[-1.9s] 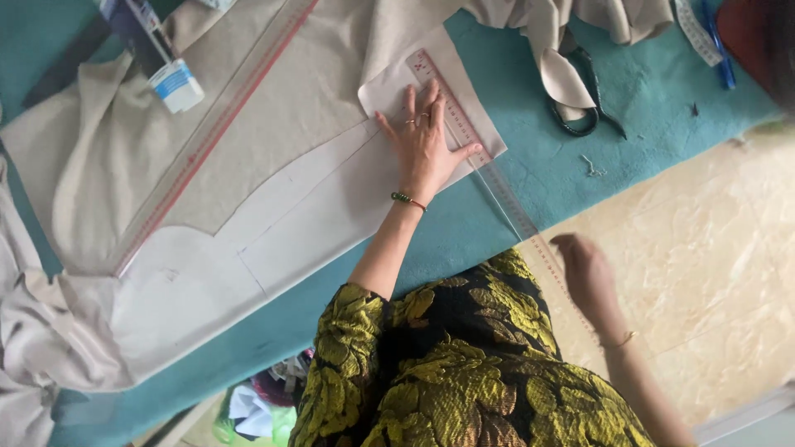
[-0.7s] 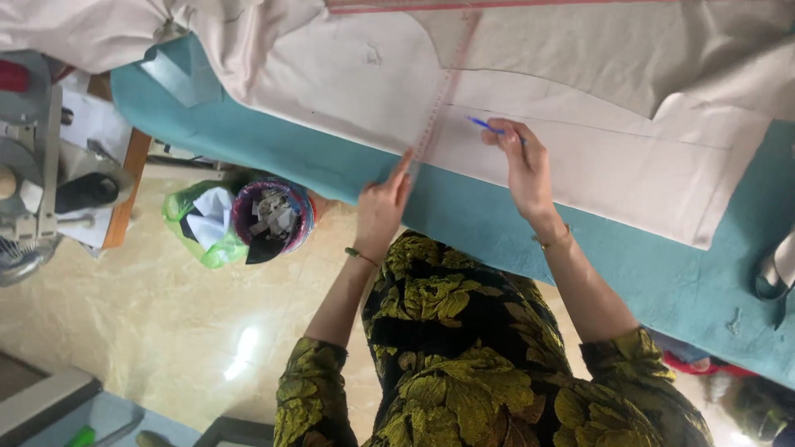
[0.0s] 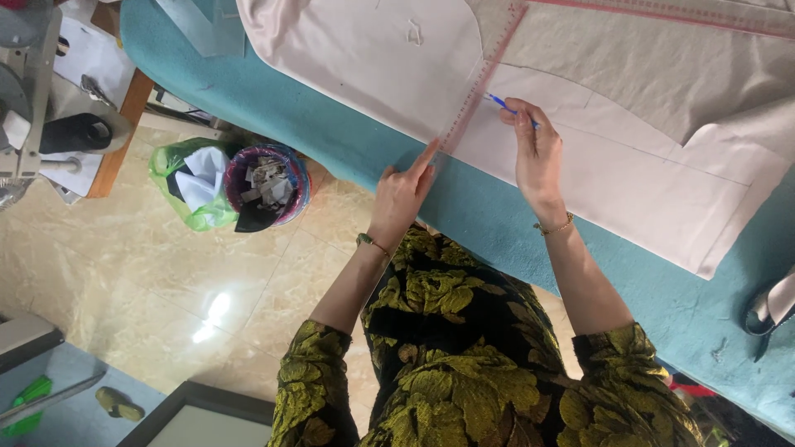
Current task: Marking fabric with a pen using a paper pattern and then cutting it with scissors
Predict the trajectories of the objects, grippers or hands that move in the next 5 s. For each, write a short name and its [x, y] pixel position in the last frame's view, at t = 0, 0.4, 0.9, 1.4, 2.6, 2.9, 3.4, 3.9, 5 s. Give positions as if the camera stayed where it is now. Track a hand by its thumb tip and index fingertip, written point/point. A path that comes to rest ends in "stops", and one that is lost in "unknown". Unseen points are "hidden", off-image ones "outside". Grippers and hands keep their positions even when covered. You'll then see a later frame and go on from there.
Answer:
short clear ruler with red markings: [465, 112] [463, 113] [464, 112] [463, 110] [608, 135] [699, 213] outside outside outside
blue ballpoint pen: [512, 110] [512, 111] [508, 110] [470, 191] hidden hidden hidden outside outside
large black tailor's scissors: [763, 318] [763, 318] [763, 318] [763, 318] [763, 318] [763, 318] [763, 318] [763, 318] [757, 430]
left hand: [432, 169]/[438, 139] [430, 168]/[438, 140] [431, 168]/[438, 140] [431, 169]/[439, 140] [583, 126]/[575, 120] [689, 198]/[681, 205] [663, 265]/[709, 263] [652, 316]/[705, 286] [665, 303]/[698, 279]
right hand: [523, 112]/[508, 102] [521, 113]/[505, 103] [515, 112]/[502, 102] [480, 190]/[460, 183] [602, 271]/[649, 257] [673, 310]/[723, 307] [790, 327]/outside [781, 334]/outside outside/[733, 418]

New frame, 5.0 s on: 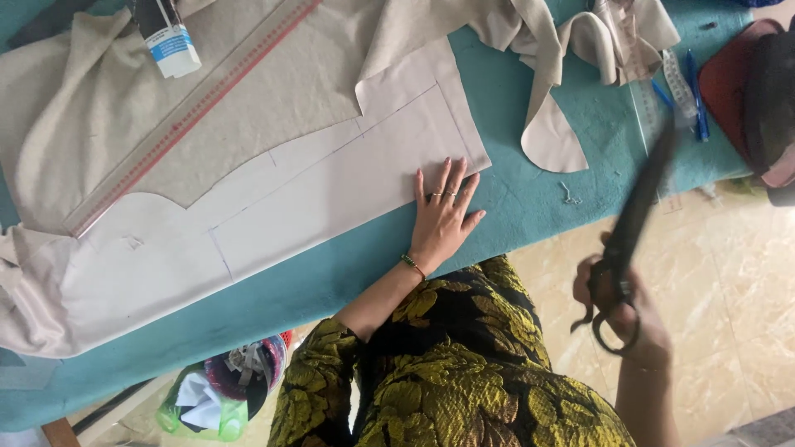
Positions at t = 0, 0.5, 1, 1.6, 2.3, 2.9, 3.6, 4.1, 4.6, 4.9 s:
large black tailor's scissors: [625, 242] [539, 247] [514, 217] [513, 219] [492, 181] [492, 170] [526, 153] [535, 106] [503, 160] [500, 165]
left hand: [484, 211]/[480, 175] [460, 194]/[468, 177] [453, 177]/[472, 160] [453, 180]/[471, 163] [446, 180]/[471, 167] [449, 178]/[472, 166] [471, 174]/[487, 160] [487, 134]/[455, 97] [456, 134]/[450, 97] [457, 134]/[449, 97]
right hand: [633, 311]/[596, 255] [559, 271]/[526, 240] [505, 241]/[511, 200] [513, 231]/[508, 210] [483, 187]/[486, 174] [481, 173]/[484, 173] [536, 157]/[511, 162] [559, 104]/[530, 128] [517, 154]/[494, 183] [507, 160]/[490, 191]

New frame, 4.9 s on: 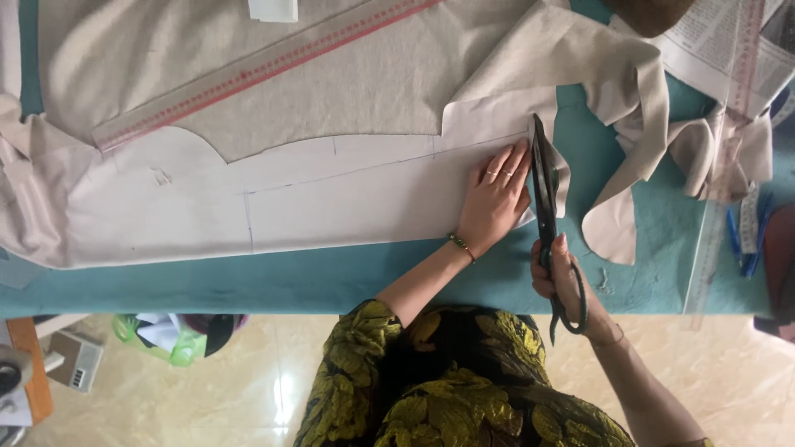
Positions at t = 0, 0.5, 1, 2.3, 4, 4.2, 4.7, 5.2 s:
large black tailor's scissors: [548, 230] [582, 230] [640, 116] [581, 99] [502, 117] [478, 125] [458, 127] [429, 134]
left hand: [522, 188]/[531, 152] [545, 195]/[532, 151] [564, 204]/[535, 152] stops
right hand: [562, 235]/[530, 253] [600, 249]/[567, 241] [661, 140]/[619, 117] [610, 119]/[580, 107] [541, 103]/[503, 129] [498, 138]/[483, 135] [472, 141]/[465, 141] [437, 147]/[442, 147]

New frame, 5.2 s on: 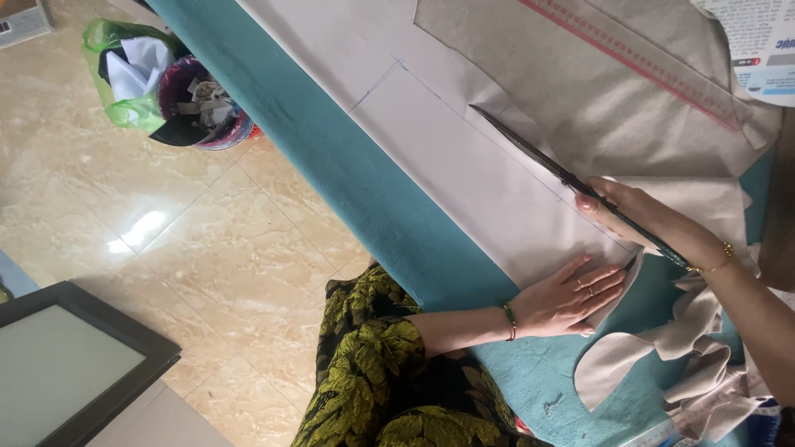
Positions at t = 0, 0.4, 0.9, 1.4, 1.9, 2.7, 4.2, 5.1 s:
large black tailor's scissors: [578, 185] [543, 158] [521, 145] [509, 142] [494, 140] [496, 169] [261, 140] [282, 123]
left hand: [594, 335]/[625, 286] [593, 335]/[625, 290] [593, 338]/[624, 295] [595, 340]/[628, 310] [556, 324]/[586, 310] [337, 105]/[338, 74] [293, 76]/[333, 92] [303, 71]/[336, 82]
right hand: [575, 201]/[572, 204] [545, 181]/[539, 176] [521, 164]/[521, 170] [507, 160]/[527, 176] [497, 156]/[515, 173] [496, 201]/[504, 206] [236, 170]/[290, 159] [257, 140]/[305, 141]

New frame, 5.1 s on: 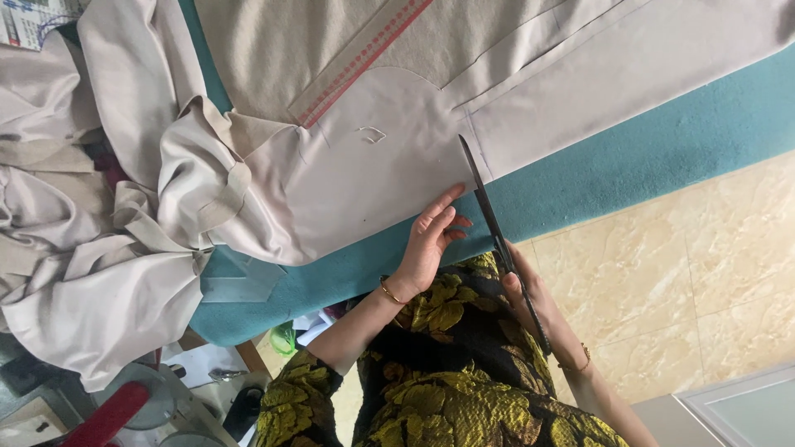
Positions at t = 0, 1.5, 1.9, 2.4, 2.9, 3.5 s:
large black tailor's scissors: [501, 245] [489, 220] [557, 217] [736, 150] outside outside
pale pink marked fabric panel: [627, 77] [627, 77] [627, 77] [627, 77] [663, 42] [698, 66]
left hand: [452, 209]/[458, 184] [446, 207]/[457, 184] [456, 210]/[465, 183] [525, 182]/[520, 156] [550, 71]/[537, 54] [618, 127]/[609, 139]
right hand: [505, 270]/[497, 230] [495, 241]/[479, 252] [565, 236]/[539, 237] [702, 168]/[697, 169] outside outside

